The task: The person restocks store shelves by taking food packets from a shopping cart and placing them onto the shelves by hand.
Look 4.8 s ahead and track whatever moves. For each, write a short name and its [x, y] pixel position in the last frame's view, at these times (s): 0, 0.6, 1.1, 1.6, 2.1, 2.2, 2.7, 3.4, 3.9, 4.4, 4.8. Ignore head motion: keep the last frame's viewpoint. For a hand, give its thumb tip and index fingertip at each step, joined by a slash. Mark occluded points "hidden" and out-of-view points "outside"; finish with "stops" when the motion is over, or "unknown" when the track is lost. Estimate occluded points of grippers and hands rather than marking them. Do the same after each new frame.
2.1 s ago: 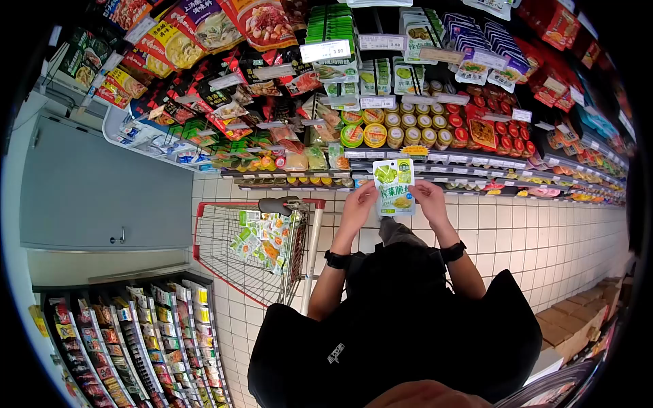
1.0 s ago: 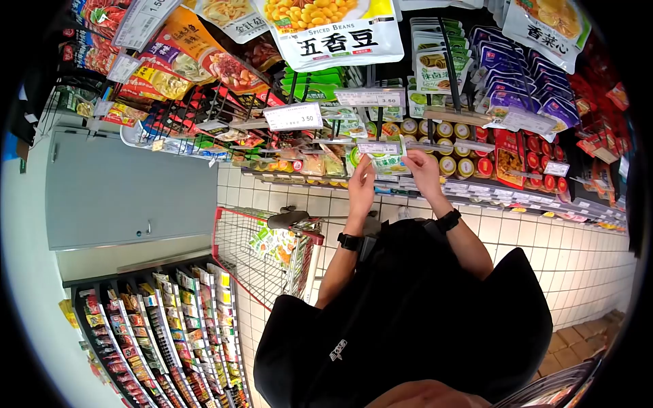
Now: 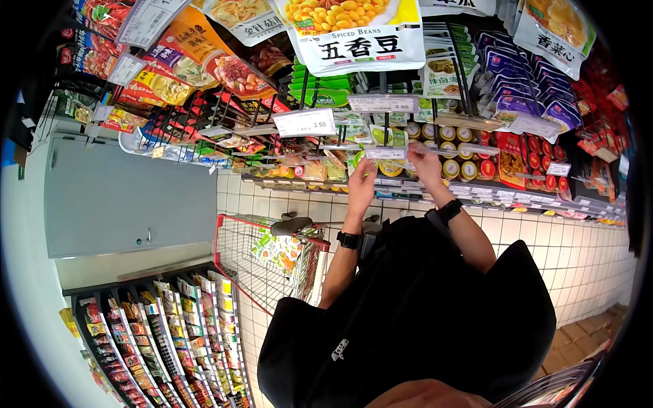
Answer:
green and white pickled mustard packet: [388, 153] [397, 123] [397, 118] [395, 112] [395, 112] [395, 112] [395, 112] [395, 112] [395, 112] hidden hidden
left hand: [373, 169]/[370, 158] [362, 181]/[364, 171] [361, 189]/[364, 180] [355, 203]/[360, 192] [328, 259]/[335, 246] [321, 271]/[329, 259] [318, 314]/[324, 306] [334, 361]/[340, 354] [325, 381]/[330, 374] [280, 384]/[284, 379] [256, 385]/[259, 381]
right hand: [405, 153]/[407, 149] [403, 124]/[404, 122] [413, 126]/[413, 120] [421, 193]/[415, 192] [404, 249]/[396, 242] [396, 264]/[388, 256] [374, 316]/[366, 309] [386, 362]/[378, 357] [368, 378]/[361, 374] [298, 384]/[295, 381] [273, 378]/[272, 377]

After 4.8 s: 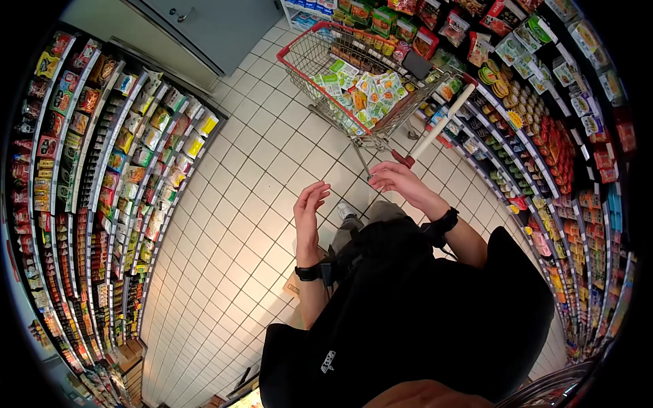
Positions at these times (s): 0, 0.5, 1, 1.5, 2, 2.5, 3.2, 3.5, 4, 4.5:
green and white crispy radish packet: hidden hidden hidden hidden hidden hidden [387, 89] [391, 93] [390, 90] [391, 68]
left hand: [318, 191]/[325, 184] [283, 186]/[291, 180] [275, 126]/[284, 123] [291, 64]/[298, 66] [337, 39]/[343, 43] [370, 62]/[371, 68] [381, 95]/[378, 95] [389, 96]/[383, 97] [386, 89]/[383, 92] [379, 70]/[378, 74]
right hand: [381, 173]/[374, 174] [340, 158]/[333, 160] [322, 102]/[313, 106] [352, 70]/[345, 71] [384, 68]/[378, 68] [391, 88]/[386, 86] [390, 103]/[385, 102] [386, 107]/[381, 105] [388, 98]/[379, 97] [394, 73]/[391, 73]

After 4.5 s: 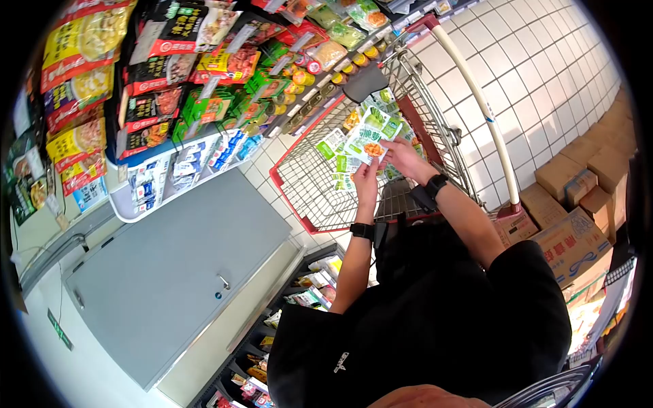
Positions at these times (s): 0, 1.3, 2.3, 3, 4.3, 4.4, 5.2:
green and white crispy radish packet: [372, 136] [409, 293] [578, 250] [620, 181] hidden hidden hidden
left hand: [375, 159]/[378, 157] [396, 304]/[402, 291] [574, 258]/[570, 246] [623, 181]/[618, 174] unknown
right hand: [383, 140]/[379, 138] [427, 299]/[423, 290] [589, 252]/[582, 248] [624, 183]/[618, 178] unknown

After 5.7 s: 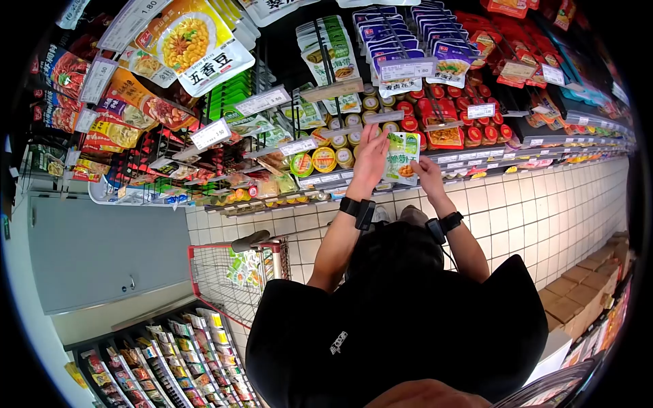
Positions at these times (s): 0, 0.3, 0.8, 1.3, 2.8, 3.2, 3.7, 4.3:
green and white crispy radish packet: [402, 158] [402, 143] [396, 129] [391, 132] [394, 98] [390, 98] hidden hidden
left hand: [378, 138]/[372, 123] [377, 137]/[376, 133] [371, 139]/[371, 132] [372, 139]/[376, 132] [362, 142]/[368, 132] [335, 152]/[345, 143] [318, 173]/[330, 163] [350, 234]/[362, 223]
right hand: [411, 163]/[409, 163] [411, 150]/[408, 147] [410, 134]/[407, 131] [404, 135]/[402, 132] [388, 101]/[387, 98] [390, 96]/[390, 90] [410, 161]/[404, 158] [449, 225]/[441, 217]

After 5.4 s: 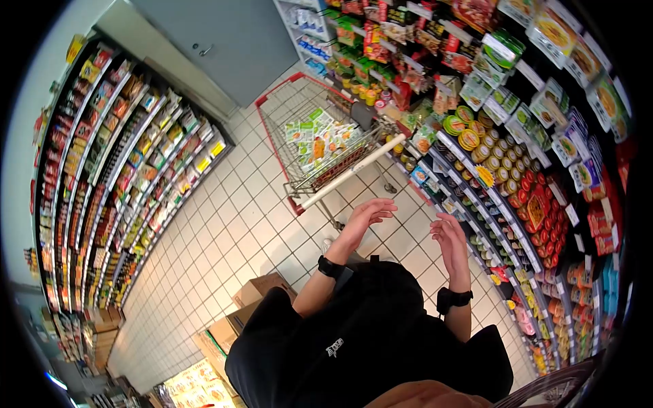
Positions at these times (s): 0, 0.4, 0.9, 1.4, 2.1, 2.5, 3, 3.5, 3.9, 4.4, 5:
left hand: [380, 204]/[392, 202] [282, 197]/[296, 193] [216, 200]/[227, 196] [200, 197]/[210, 193] [200, 132]/[210, 130] [241, 100]/[251, 103] [308, 96]/[312, 102] [339, 127]/[341, 133] [346, 131]/[343, 135] [349, 136]/[345, 140] [335, 135]/[342, 134]
right hand: [447, 224]/[439, 215] [338, 193]/[332, 187] [254, 190]/[251, 188] [234, 176]/[232, 175] [236, 119]/[234, 119] [276, 113]/[276, 113] [318, 131]/[317, 130] [325, 138]/[322, 138] [325, 135]/[323, 134] [322, 148]/[320, 146] [321, 140]/[317, 139]

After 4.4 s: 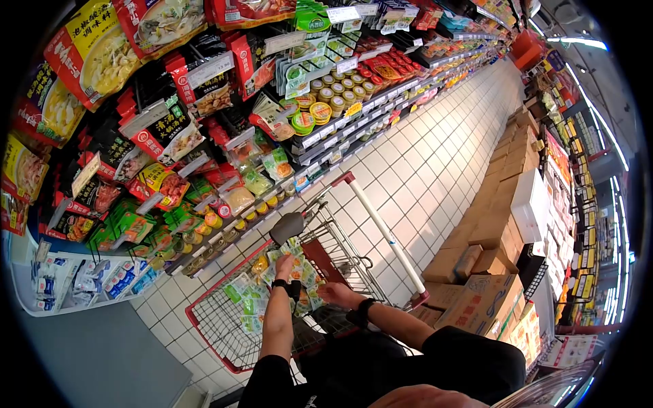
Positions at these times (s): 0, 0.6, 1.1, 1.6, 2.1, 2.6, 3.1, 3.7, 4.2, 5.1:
green and white pickled vegetable packet: [293, 258] [297, 267] [296, 274] [304, 319] [316, 369] [339, 385] [412, 361] [494, 305] [499, 264] [470, 182]
left hand: [292, 253]/[293, 259] [297, 270]/[290, 262] [309, 305]/[305, 294] [281, 333]/[286, 330] [298, 384]/[299, 383] [320, 396]/[318, 393] [405, 370]/[405, 361] [492, 312]/[490, 306] [501, 262]/[497, 260] [468, 192]/[465, 191]
right hand: [324, 285]/[317, 288] [314, 287]/[310, 292] [303, 278]/[297, 282] [314, 318]/[306, 312] [330, 365]/[323, 362] [357, 383]/[346, 382] [422, 361]/[415, 356] [501, 308]/[494, 303] [504, 269]/[499, 262] [477, 183]/[469, 180]

